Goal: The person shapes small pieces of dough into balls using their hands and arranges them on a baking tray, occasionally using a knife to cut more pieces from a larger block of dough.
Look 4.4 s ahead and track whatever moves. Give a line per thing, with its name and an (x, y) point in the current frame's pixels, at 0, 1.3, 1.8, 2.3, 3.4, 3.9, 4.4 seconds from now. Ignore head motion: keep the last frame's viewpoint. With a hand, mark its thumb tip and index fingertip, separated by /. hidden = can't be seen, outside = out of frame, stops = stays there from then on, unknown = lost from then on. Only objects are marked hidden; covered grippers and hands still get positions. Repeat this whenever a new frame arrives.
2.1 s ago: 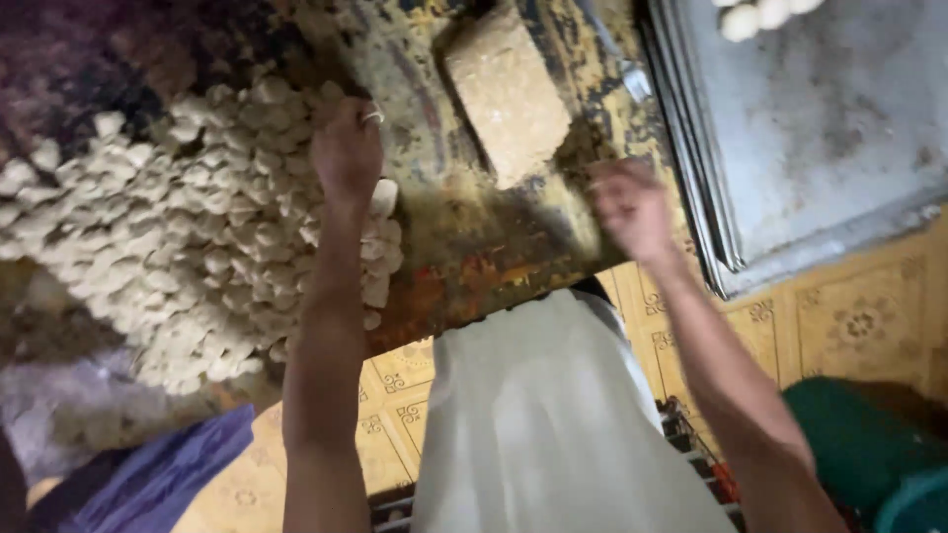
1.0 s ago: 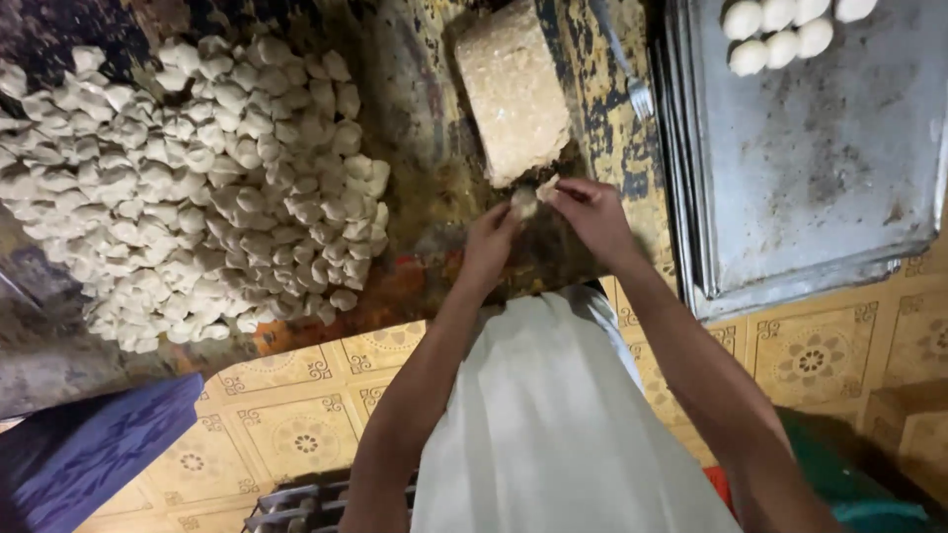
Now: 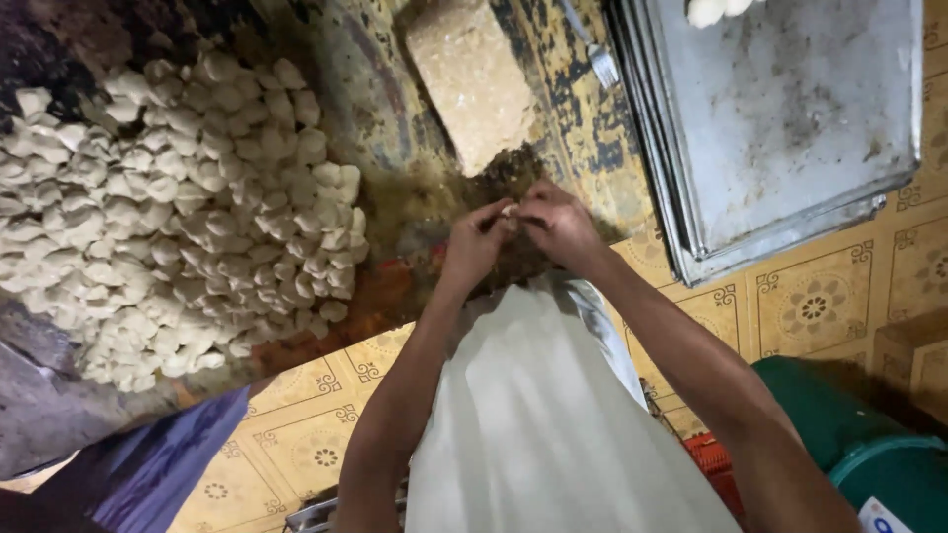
small white dough piece: (510, 213) (692, 100) hidden hidden outside stops
small white dough piece: hidden hidden hidden (312, 71) (501, 186) (495, 216) (519, 223)
left hand: (508, 223)/(511, 203) (492, 227)/(496, 205) (443, 181)/(441, 170) (301, 92)/(315, 86) (507, 189)/(508, 182) (497, 220)/(494, 198) (521, 224)/(523, 210)
right hand: (517, 219)/(512, 213) (681, 124)/(686, 119) (792, 35)/(791, 41) (574, 195)/(567, 183) (504, 193)/(504, 191) (500, 217)/(493, 199) (529, 223)/(530, 219)

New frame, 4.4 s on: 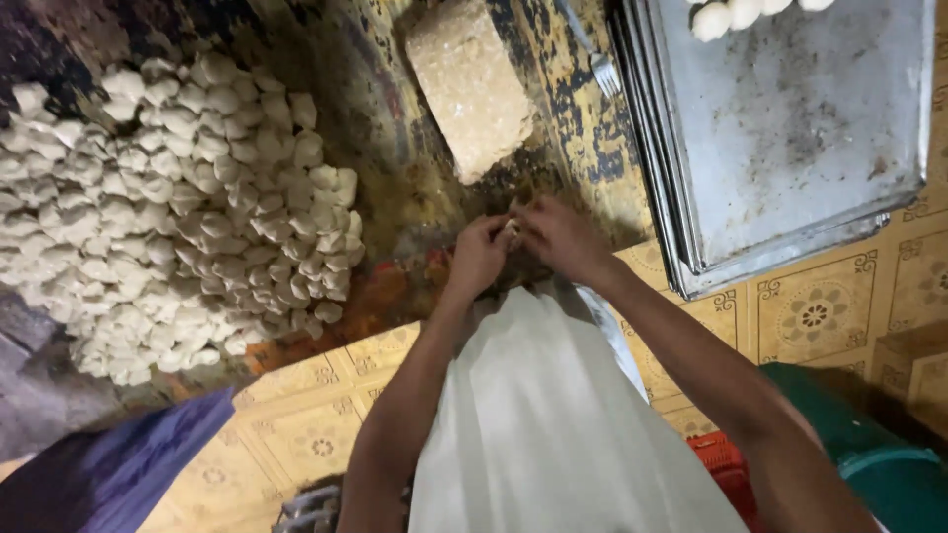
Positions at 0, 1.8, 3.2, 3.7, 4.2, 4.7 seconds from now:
small white dough piece: hidden hidden (488, 203) (479, 222) (495, 224) (519, 236)
left hand: (513, 231)/(517, 216) (343, 151)/(339, 135) (484, 217)/(485, 194) (481, 234)/(476, 219) (497, 227)/(494, 207) (513, 234)/(519, 220)
right hand: (522, 230)/(523, 226) (814, 74)/(814, 67) (497, 209)/(501, 200) (485, 244)/(477, 226) (504, 233)/(497, 210) (527, 232)/(526, 225)

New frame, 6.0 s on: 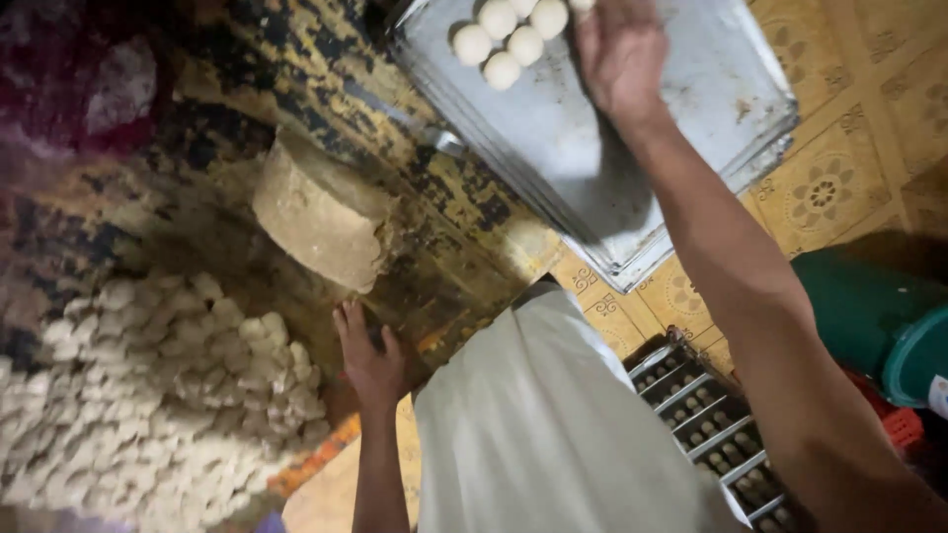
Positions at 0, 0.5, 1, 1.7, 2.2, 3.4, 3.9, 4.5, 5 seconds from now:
large tan dough block: (323, 212) (323, 212) (323, 212) (307, 229) (301, 250) (280, 256) stops
blue-handled knife: hidden hidden hidden hidden hidden hidden outside (229, 52) (437, 289)
small white dough piece: (584, 4) outside stops
left hand: (384, 328)/(357, 299) (371, 342)/(338, 314) (241, 279)/(202, 261) (218, 191)/(234, 165) (230, 223)/(233, 196) (318, 341)/(292, 317) (347, 327)/(317, 313) (355, 325)/(359, 319) (302, 367)/(287, 353)
right hand: outside/(605, 16) (416, 227)/(410, 214) (354, 237)/(344, 217) (284, 234)/(289, 207) (284, 241)/(282, 211) (294, 209)/(278, 188) unknown

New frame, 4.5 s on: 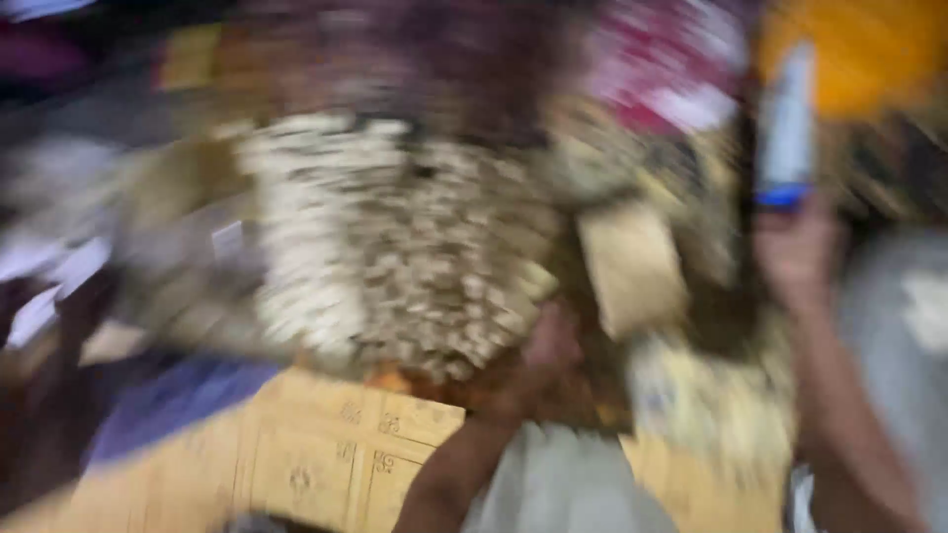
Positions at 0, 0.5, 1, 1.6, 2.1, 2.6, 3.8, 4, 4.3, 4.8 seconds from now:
blue-handled knife: (785, 155) (730, 395) (691, 406) (734, 390) (711, 354) (703, 342) (693, 368) (754, 427) (659, 373) (671, 321)
left hand: (555, 342)/(557, 340) (584, 338)/(604, 322) (595, 342)/(616, 330) (602, 345)/(621, 336) (603, 344)/(620, 333) (602, 346)/(620, 334) (601, 345)/(619, 334) (598, 341)/(615, 327) (601, 339)/(615, 325) (603, 336)/(615, 325)
right hand: (766, 218)/(806, 205) (711, 438)/(727, 421) (697, 452)/(711, 432) (737, 448)/(751, 426) (714, 413)/(726, 392) (724, 412)/(736, 390) (716, 449)/(724, 416) (745, 489)/(762, 465) (698, 453)/(714, 426) (685, 385)/(700, 359)

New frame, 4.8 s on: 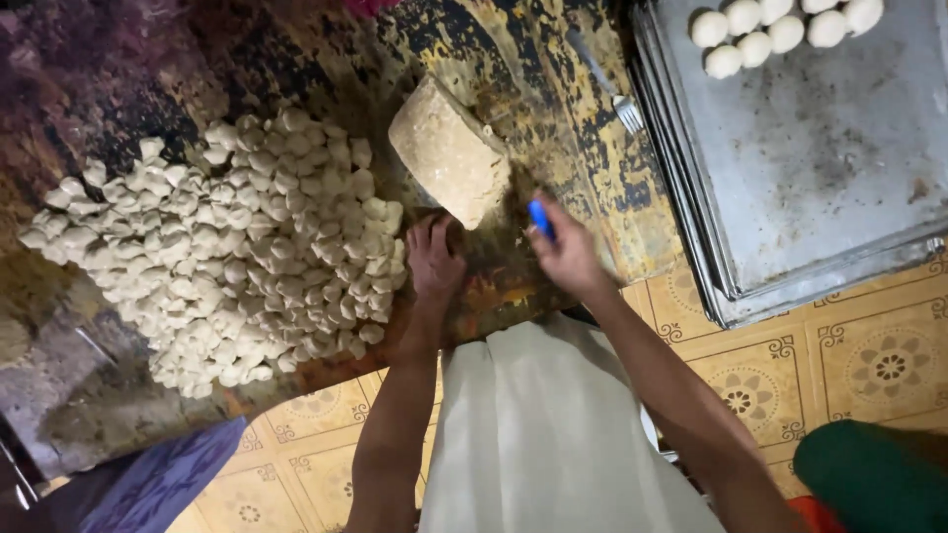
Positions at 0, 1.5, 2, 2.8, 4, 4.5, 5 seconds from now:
blue-handled knife: (526, 187) (454, 47) stops
metal fork: (609, 86) (609, 86) (598, 65) hidden (544, 93) stops
stack of metal baking trays: (807, 136) (798, 129) (794, 130) (792, 117) (713, 184) stops
small white dough piece: hidden hidden hidden hidden hidden (383, 323) (452, 273)
left hand: (448, 236)/(449, 219) (557, 222)/(555, 226) (637, 118)/(650, 83) outside (362, 172)/(356, 158) (393, 330)/(395, 314) (458, 294)/(458, 283)
right hand: (531, 242)/(535, 210) (837, 269)/(853, 278) (807, 255)/(849, 284) (757, 265)/(806, 295) (534, 274)/(530, 257) (479, 223)/(486, 213) (487, 268)/(489, 257)

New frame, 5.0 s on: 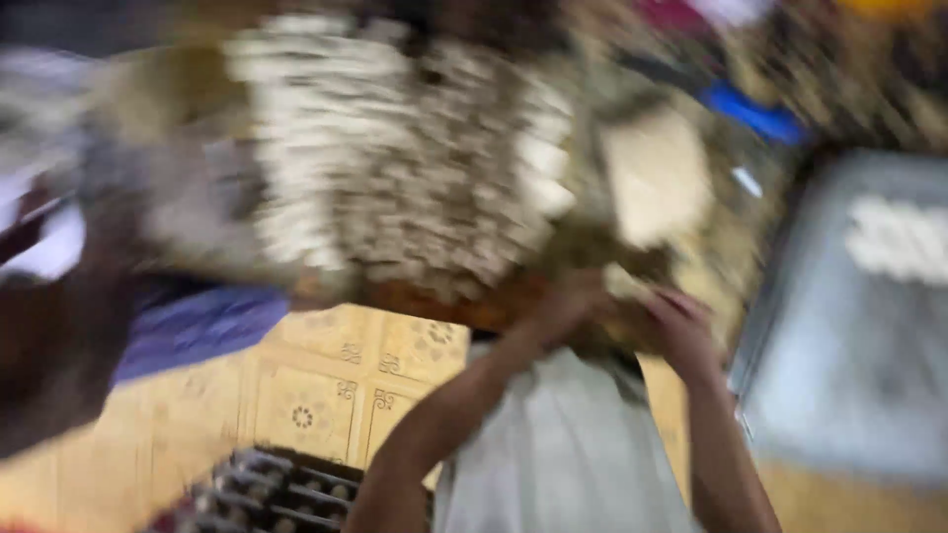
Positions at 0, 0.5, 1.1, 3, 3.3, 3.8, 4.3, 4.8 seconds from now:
small white dough piece: (619, 281) (615, 296) (606, 298) hidden hidden hidden hidden hidden
small white dough piece: hidden hidden hidden hidden hidden (488, 202) (577, 308) (606, 258)
left hand: (628, 303)/(624, 292) (610, 311)/(617, 292) (604, 308)/(610, 292) (625, 268)/(627, 259) (534, 202)/(537, 180) (503, 208)/(499, 192) (583, 311)/(579, 303) (606, 264)/(599, 256)
right hand: (649, 294)/(655, 286) (615, 306)/(621, 295) (610, 316)/(613, 300) unknown

